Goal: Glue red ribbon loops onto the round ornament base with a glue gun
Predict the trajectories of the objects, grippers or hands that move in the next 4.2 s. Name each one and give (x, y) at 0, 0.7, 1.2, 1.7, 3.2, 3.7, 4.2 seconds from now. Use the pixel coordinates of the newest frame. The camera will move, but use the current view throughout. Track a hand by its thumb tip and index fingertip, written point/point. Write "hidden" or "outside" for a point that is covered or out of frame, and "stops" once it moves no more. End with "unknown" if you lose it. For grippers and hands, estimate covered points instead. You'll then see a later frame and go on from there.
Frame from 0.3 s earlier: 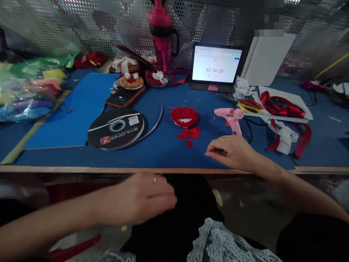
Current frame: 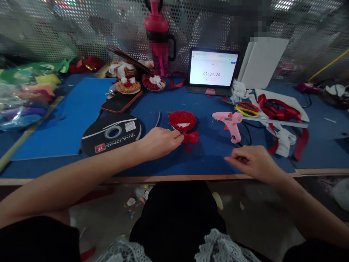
pink hot glue gun: (230, 121) (229, 121) (242, 114) (254, 101) hidden hidden (231, 137)
left hand: (176, 140)/(179, 139) (179, 135)/(178, 136) (199, 146)/(197, 149) (199, 144)/(197, 145) (204, 158)/(201, 153) (202, 158)/(201, 155) (201, 158)/(201, 155)
right hand: (226, 159)/(237, 165) (225, 132)/(228, 130) (234, 124)/(229, 126) (250, 113)/(243, 114) unknown

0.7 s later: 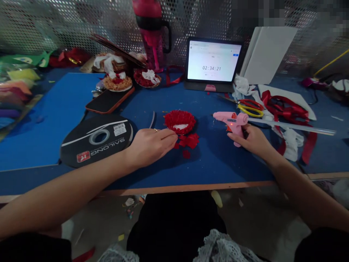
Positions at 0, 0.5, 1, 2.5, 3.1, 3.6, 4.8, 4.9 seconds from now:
pink hot glue gun: (233, 122) (251, 116) (267, 100) hidden hidden (236, 142) hidden hidden
left hand: (176, 140)/(175, 140) (199, 152)/(197, 154) (199, 149)/(197, 150) (205, 166)/(201, 159) (202, 165)/(201, 161) stops
right hand: (227, 134)/(230, 131) (239, 126)/(233, 128) (259, 113)/(250, 114) unknown

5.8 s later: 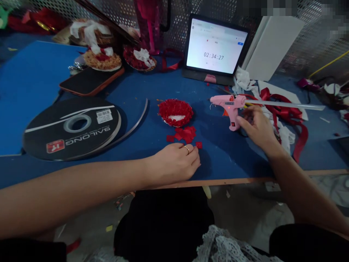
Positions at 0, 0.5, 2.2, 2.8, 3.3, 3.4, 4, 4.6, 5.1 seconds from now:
left hand: (197, 162)/(196, 156) (196, 161)/(195, 157) (188, 151)/(189, 151) (190, 153)/(192, 153) (191, 151)/(192, 152) (191, 150)/(192, 153) (190, 146)/(190, 148) (188, 145)/(192, 149) (187, 145)/(191, 149)
right hand: (236, 118)/(240, 116) (204, 145)/(205, 147) unknown

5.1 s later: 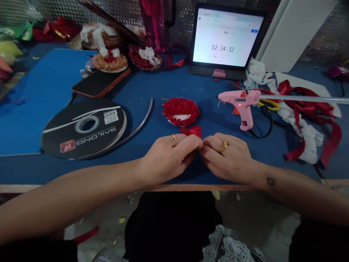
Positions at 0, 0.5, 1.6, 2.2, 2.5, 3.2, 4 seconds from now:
right hand: (203, 150)/(197, 151) (206, 147)/(203, 148) (207, 148)/(203, 150) (206, 147)/(204, 147) (206, 149)/(203, 149) (206, 147)/(202, 148) (205, 147)/(204, 146)

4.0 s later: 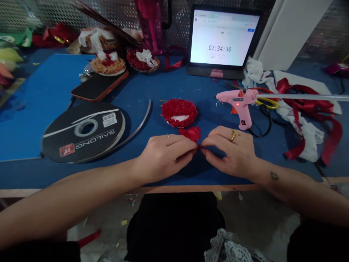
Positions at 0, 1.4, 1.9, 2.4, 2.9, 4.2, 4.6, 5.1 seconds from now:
small red ribbon piece: (199, 147) (156, 126) (145, 125) (153, 120) (163, 135) (163, 135) (119, 169) (96, 176)
left hand: (194, 147)/(195, 149) (160, 122)/(153, 123) (154, 109)/(144, 112) (159, 113)/(167, 111) (161, 104)/(160, 102) (113, 78)/(115, 79) unknown
right hand: (203, 147)/(202, 146) (209, 136)/(209, 139) (209, 137)/(209, 139) (209, 137)/(209, 139) (209, 138)/(207, 140) (140, 158)/(142, 143) (130, 157)/(127, 153) (131, 184)/(122, 162)

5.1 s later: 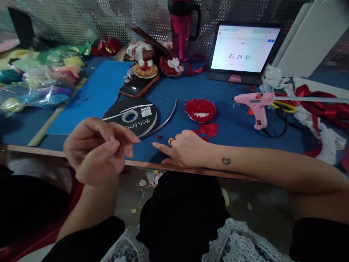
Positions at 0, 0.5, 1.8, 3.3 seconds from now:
small red ribbon piece: (159, 137) (167, 125) hidden (174, 119)
left hand: (154, 177)/(163, 146) (148, 177)/(163, 151) (206, 119)/(211, 117) unknown
right hand: (162, 160)/(154, 143) (158, 149)/(166, 127) (235, 173)/(251, 177) (274, 130)/(275, 130)

